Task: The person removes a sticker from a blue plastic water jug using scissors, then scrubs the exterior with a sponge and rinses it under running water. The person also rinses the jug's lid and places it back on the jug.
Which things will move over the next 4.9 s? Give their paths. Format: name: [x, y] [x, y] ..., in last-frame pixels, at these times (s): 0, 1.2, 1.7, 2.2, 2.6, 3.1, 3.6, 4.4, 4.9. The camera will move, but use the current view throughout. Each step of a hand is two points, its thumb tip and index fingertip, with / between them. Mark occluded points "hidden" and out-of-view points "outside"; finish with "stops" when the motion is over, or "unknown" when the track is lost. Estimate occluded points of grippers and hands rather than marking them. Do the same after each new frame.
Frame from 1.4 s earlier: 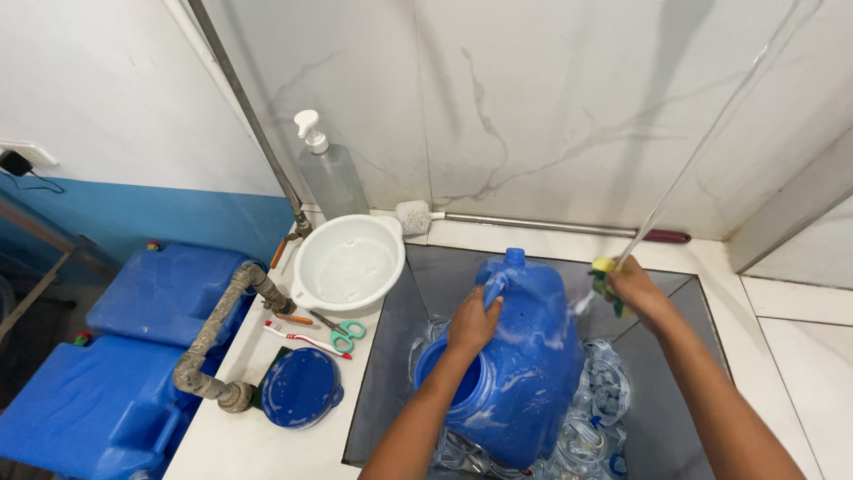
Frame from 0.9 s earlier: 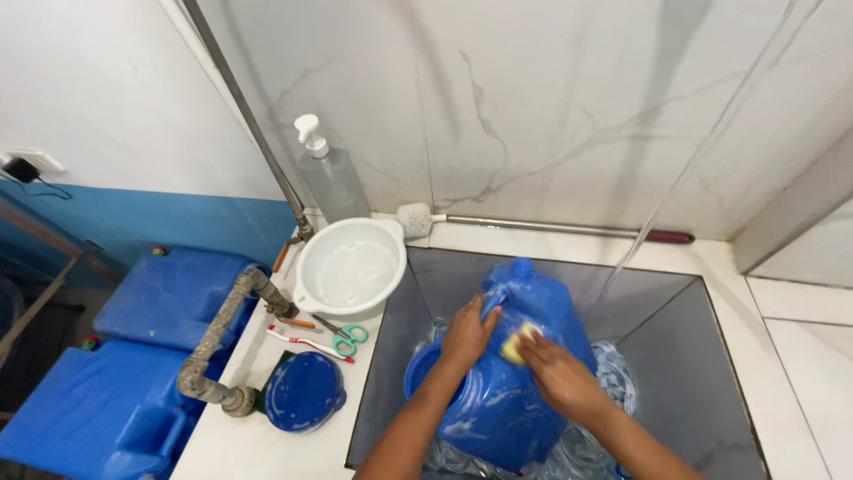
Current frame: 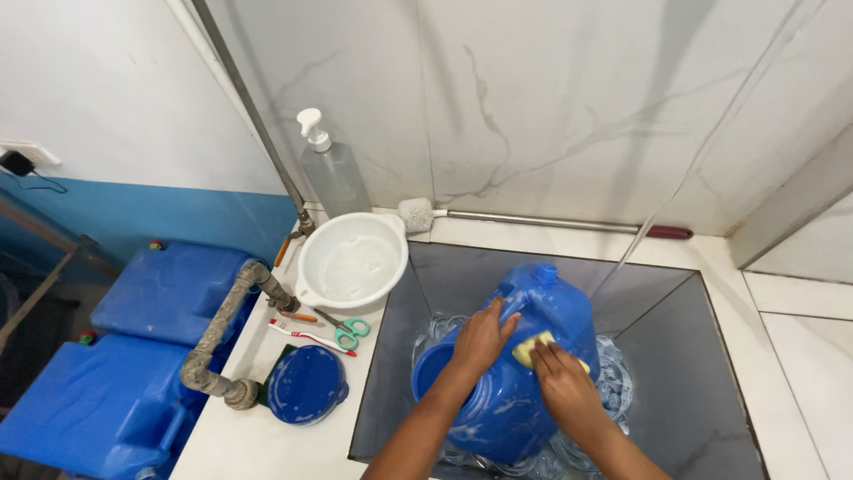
blue plastic water jug: [509, 371] [506, 382] [504, 370] [516, 358] [494, 354] [501, 369] [501, 373] [479, 365] [485, 365]
yellow and green sponge: [536, 349] [531, 303] [496, 295] [526, 296] [519, 333] [507, 327] [515, 330] [482, 339] [489, 304]
left hand: [521, 317]/[504, 302] [488, 327]/[472, 316] [483, 329]/[467, 315] [476, 346]/[466, 331] [461, 303]/[450, 301] [497, 311]/[478, 299] [501, 313]/[483, 300] [431, 309]/[420, 311] [431, 314]/[424, 318]
right hand: [551, 375]/[539, 348] [515, 304]/[515, 298] [513, 298]/[513, 288] [532, 292]/[524, 298] [519, 350]/[523, 330] [520, 355]/[506, 328] [526, 354]/[516, 333] [501, 356]/[498, 349] [497, 323]/[493, 311]

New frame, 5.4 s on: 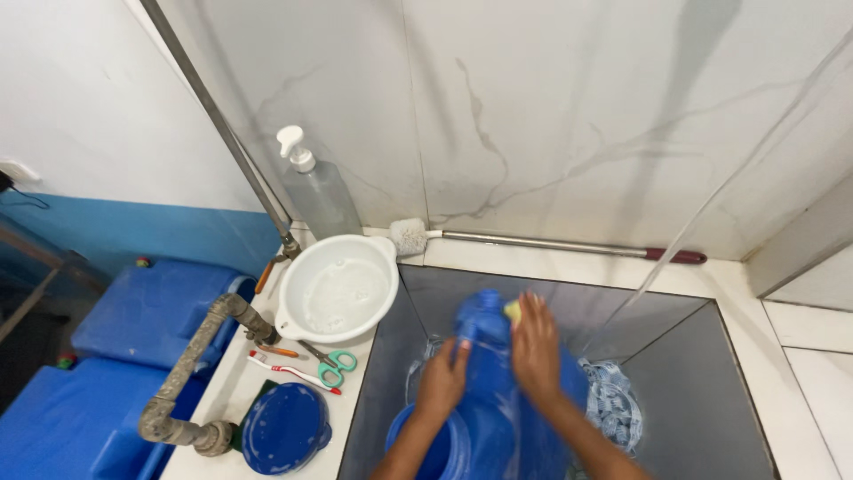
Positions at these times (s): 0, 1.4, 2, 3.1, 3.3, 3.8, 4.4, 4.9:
blue plastic water jug: [493, 400] [515, 399] [558, 404] [567, 407] [564, 404] [565, 420] [522, 380] [506, 380]
yellow and green sponge: [514, 312] [527, 334] [602, 281] [578, 312] [561, 288] [580, 315] [505, 375] [529, 414]
left hand: [464, 342]/[458, 340] [487, 400]/[472, 372] [533, 373]/[528, 358] [560, 370]/[551, 354] [554, 363]/[547, 350] [532, 382]/[528, 370] [499, 341]/[473, 339] [487, 330]/[482, 347]
right hand: [518, 332]/[524, 307] [531, 335]/[538, 311] [615, 277]/[605, 280] [571, 296]/[575, 313] [584, 311]/[579, 298] [581, 312]/[579, 308] [515, 412]/[500, 389] [524, 420]/[515, 401]

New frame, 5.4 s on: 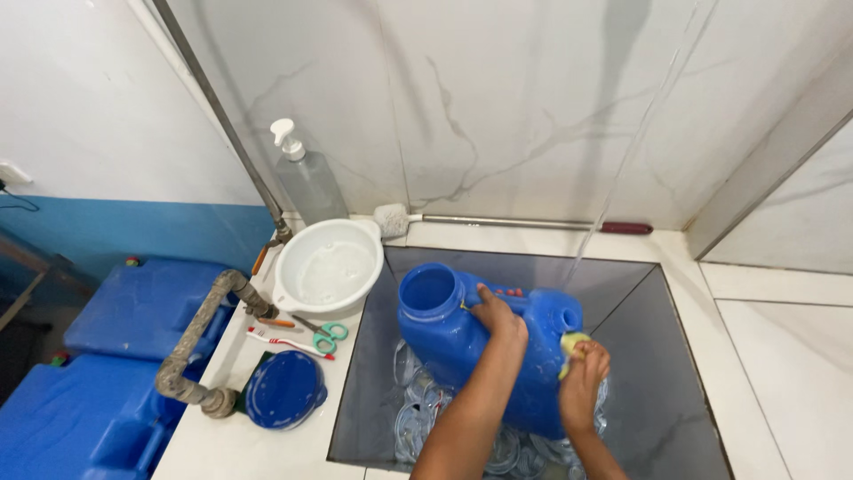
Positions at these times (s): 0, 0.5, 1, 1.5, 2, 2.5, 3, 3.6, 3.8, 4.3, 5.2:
blue plastic water jug: [490, 347] [494, 368] [490, 396] [472, 405] [479, 388] [495, 386] [460, 389] [414, 386] [414, 380] [418, 375] [424, 381]
yellow and green sponge: [572, 348] [549, 299] [560, 350] [401, 272] [337, 269] stops
green-handled scissors: [323, 333] [323, 333] [323, 333] [323, 333] [329, 331] [559, 232] [561, 292] [656, 370] [651, 364] [610, 353] hidden
left hand: [482, 286]/[490, 290] [468, 353]/[465, 351] [419, 420]/[423, 399] [423, 417]/[413, 410] [431, 392]/[430, 381] [436, 398]/[429, 390] [356, 393]/[349, 374] [262, 352]/[259, 343] [268, 344]/[265, 332] [277, 344]/[267, 324] [296, 338]/[285, 326]
right hand: [582, 351]/[580, 343] [553, 304]/[544, 299] [561, 355]/[558, 344] [415, 275]/[408, 265] [343, 345]/[343, 339] [557, 235]/[555, 248] [571, 303]/[577, 299] [671, 384]/[655, 348] [668, 380]/[653, 350] [633, 335]/[626, 328] [606, 357]/[600, 339]

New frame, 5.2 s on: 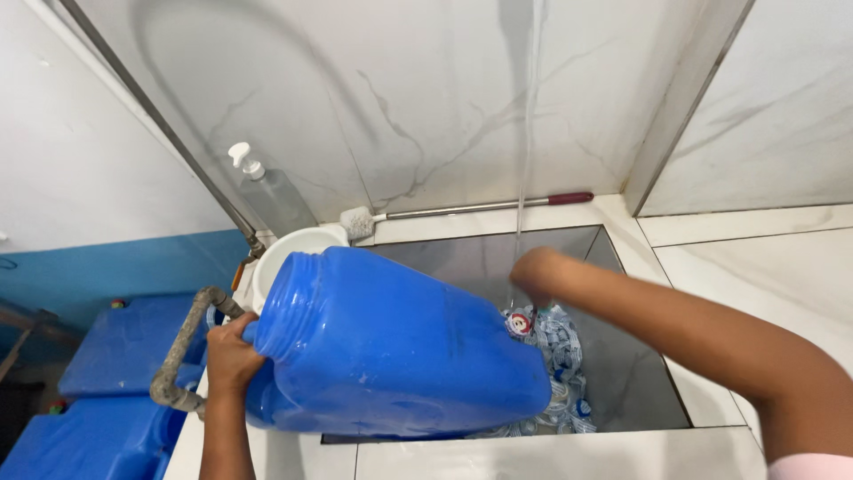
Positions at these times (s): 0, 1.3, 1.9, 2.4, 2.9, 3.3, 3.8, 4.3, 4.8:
blue plastic water jug: [395, 349] [369, 360] [363, 350] [362, 352] [370, 352] [367, 352] [373, 354] [366, 357] [380, 355]
green-handled scissors: hidden hidden [576, 297] [567, 288] [553, 302] [551, 298] [554, 307] [558, 294] [578, 304]
left hand: [273, 328]/[263, 320] [232, 351]/[231, 349] [227, 343]/[228, 345] [225, 350]/[226, 348] [229, 346]/[231, 345] [230, 345]/[231, 346] [231, 342]/[232, 347] [230, 359]/[229, 357] [239, 361]/[232, 350]
right hand: [551, 303]/[545, 289] [519, 296]/[515, 282] [587, 315]/[580, 288] [577, 296]/[575, 279] [579, 303]/[579, 288] [579, 300]/[579, 287] [572, 311]/[577, 297] [575, 306]/[562, 283] [572, 314]/[569, 300]

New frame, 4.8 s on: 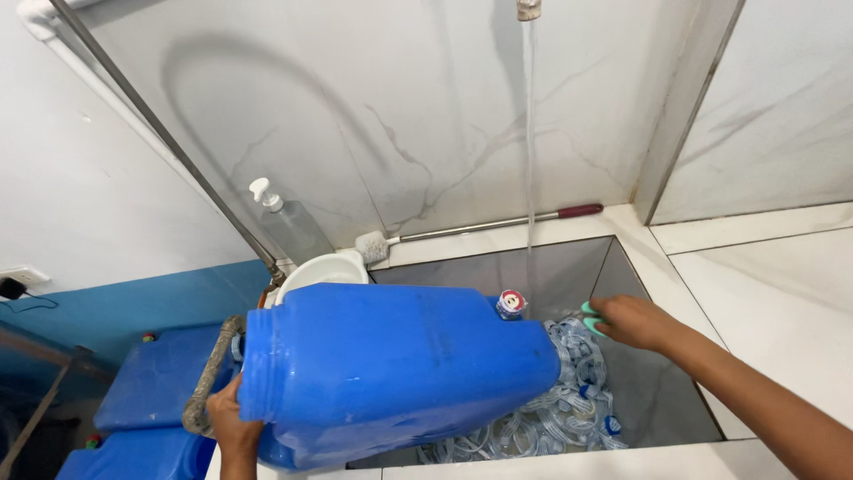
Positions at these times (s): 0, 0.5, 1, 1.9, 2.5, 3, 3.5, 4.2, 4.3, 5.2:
blue plastic water jug: [395, 371] [418, 377] [420, 375] [432, 363] [487, 343] [509, 323] [522, 318] [542, 318] [544, 316] [497, 334]
green-handled scissors: [588, 316] [538, 298] [521, 271] [670, 291] stops
left hand: [259, 378]/[252, 367] [301, 401]/[282, 394] [312, 402]/[288, 399] [328, 394]/[315, 390] [468, 327]/[449, 322] [509, 303]/[490, 300] [517, 292]/[504, 276] [548, 273]/[545, 259] [540, 269]/[540, 257] [500, 320]/[482, 319]
right hand: [584, 327]/[580, 312] [533, 306]/[539, 299] [530, 286]/[531, 286] [582, 267]/[581, 268] [518, 235]/[512, 244] [516, 225]/[513, 235] [518, 224]/[516, 236] [518, 222]/[513, 235] [520, 223]/[515, 235] [516, 231]/[514, 240]

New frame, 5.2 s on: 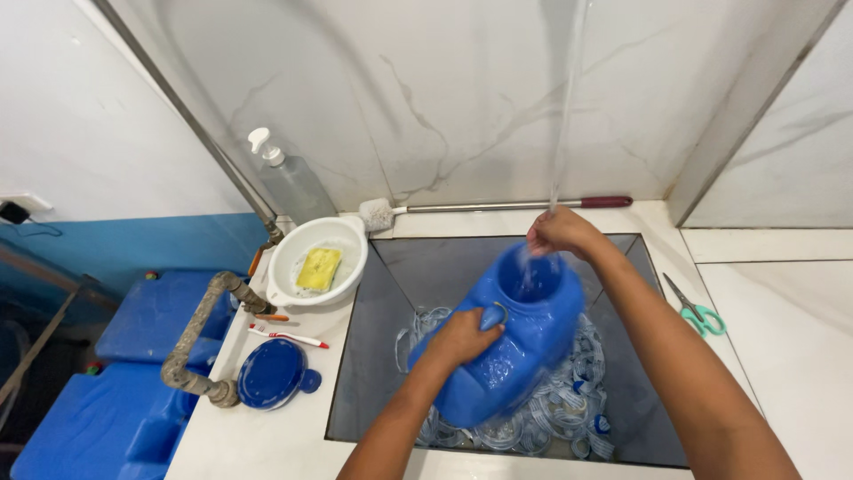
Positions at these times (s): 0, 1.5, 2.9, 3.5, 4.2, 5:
blue plastic water jug: [500, 339] [473, 297] [419, 295] [432, 308] [536, 281] [520, 337]
left hand: [504, 325]/[486, 320] [371, 350]/[400, 358] [283, 361]/[305, 354] [277, 340]/[296, 324] [640, 221]/[603, 142] [518, 315]/[510, 296]
right hand: [536, 229]/[533, 238] [519, 180]/[535, 151] [517, 180]/[535, 173] [544, 229]/[557, 234] [538, 314]/[530, 303] [525, 294]/[519, 259]

